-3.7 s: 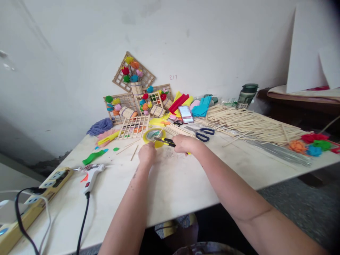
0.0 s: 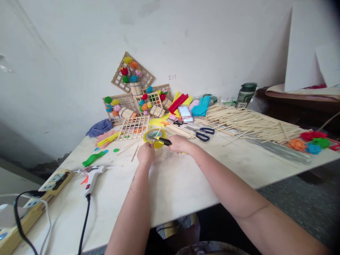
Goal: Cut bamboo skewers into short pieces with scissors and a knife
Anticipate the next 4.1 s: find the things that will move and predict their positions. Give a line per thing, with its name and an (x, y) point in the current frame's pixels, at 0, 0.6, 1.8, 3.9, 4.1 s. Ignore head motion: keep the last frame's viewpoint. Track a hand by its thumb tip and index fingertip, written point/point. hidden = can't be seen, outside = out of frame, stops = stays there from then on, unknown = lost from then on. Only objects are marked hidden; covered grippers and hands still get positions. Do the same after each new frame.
black and yellow utility knife: (166, 142) (175, 131) (181, 138) stops
bamboo skewer: (156, 137) (151, 129) (166, 140) (165, 144) (165, 144)
left hand: (152, 144)/(152, 148) (149, 139)/(150, 143) (162, 148)/(160, 149) (146, 118)/(150, 123) (158, 137)/(157, 141)
right hand: (170, 149)/(169, 147) (176, 135)/(177, 130) (177, 131)/(178, 130) (209, 90)/(197, 82) (177, 125)/(177, 122)

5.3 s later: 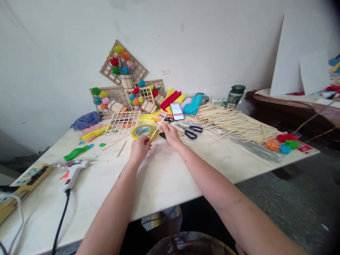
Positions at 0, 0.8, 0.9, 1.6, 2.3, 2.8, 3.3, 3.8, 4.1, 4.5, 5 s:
bamboo skewer: (157, 130) (161, 132) (162, 132) (164, 129) (165, 133) (162, 127) (148, 143) (144, 143) (140, 140) (140, 140) (143, 141)
short bamboo skewer piece: hidden hidden hidden hidden hidden hidden (160, 126) (153, 131) (147, 137) (145, 141) (145, 143)
left hand: (151, 141)/(151, 142) (159, 138)/(159, 141) (159, 138)/(159, 139) (159, 139)/(159, 137) (161, 143)/(162, 139) (155, 135)/(158, 138) (150, 135)/(152, 139) (146, 136)/(147, 138) (141, 134)/(143, 135) stops
right hand: (163, 125)/(160, 126) (169, 118)/(161, 126) (169, 118)/(162, 126) (170, 116)/(165, 125) (164, 124)/(161, 129) (160, 125)/(160, 128) (158, 126)/(157, 131) (150, 138)/(151, 139) (146, 145)/(152, 149) (143, 149)/(150, 153) (142, 148)/(146, 152)

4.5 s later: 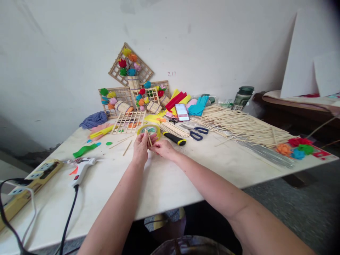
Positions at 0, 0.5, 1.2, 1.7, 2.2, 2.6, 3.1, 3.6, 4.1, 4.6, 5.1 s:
bamboo skewer: (147, 139) (149, 140) (151, 142) (151, 141) (145, 138) (143, 138) (124, 140) (130, 143) (129, 142) hidden hidden
short bamboo skewer piece: (150, 140) (151, 142) (154, 145) (153, 143) (148, 142) (146, 141) (126, 142) (131, 144) hidden hidden hidden
left hand: (148, 132)/(148, 135) (150, 133)/(150, 135) (154, 139)/(155, 140) (155, 138)/(154, 140) (148, 135)/(147, 137) (145, 134)/(145, 137) (125, 141)/(121, 140) (129, 146)/(126, 147) (126, 149)/(127, 147) (132, 149)/(132, 145) (135, 150)/(136, 144)
right hand: (149, 148)/(156, 153) (148, 148)/(152, 151) (152, 149)/(153, 149) (151, 147)/(153, 149) (150, 148)/(153, 151) (151, 145)/(155, 151) (154, 146)/(155, 151) (156, 143)/(158, 148) (172, 130)/(172, 132) (180, 133)/(181, 132) (180, 133)/(179, 132)

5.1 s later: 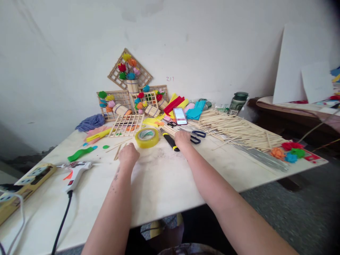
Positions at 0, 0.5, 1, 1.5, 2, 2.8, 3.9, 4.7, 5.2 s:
bamboo skewer: hidden hidden (140, 129) (141, 132) (161, 137) (156, 141) (159, 137) (147, 137) (145, 137)
bamboo skewer: hidden hidden (157, 127) (154, 138) (165, 130) (157, 132) (163, 128) (151, 132) (149, 132)
left hand: (133, 153)/(134, 148) (132, 153)/(135, 147) (140, 137)/(138, 136) (140, 138)/(140, 137) (162, 141)/(163, 143) (160, 151)/(157, 156) (160, 142)/(161, 143) (148, 141)/(148, 142) (145, 141)/(145, 143)

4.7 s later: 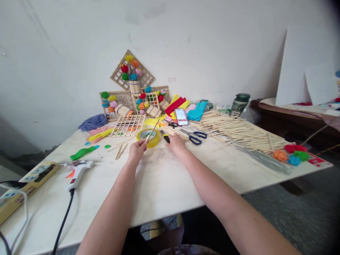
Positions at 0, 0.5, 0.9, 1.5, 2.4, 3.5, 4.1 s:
black and yellow utility knife: (167, 139) (169, 136) (171, 128) (159, 142) (158, 145) stops
bamboo skewer: (152, 132) (150, 132) (150, 134) (150, 137) (150, 138) (150, 138) (147, 140)
left hand: (149, 141)/(150, 142) (146, 141)/(146, 143) (144, 144)/(144, 148) (145, 145)/(144, 148) (144, 144)/(143, 147) (143, 143)/(142, 150) (136, 148)/(134, 150)
right hand: (167, 144)/(169, 138) (172, 139)/(171, 136) (169, 134)/(172, 129) (159, 148)/(157, 144) (161, 152)/(155, 145) (159, 152)/(156, 141) (159, 152)/(156, 141)

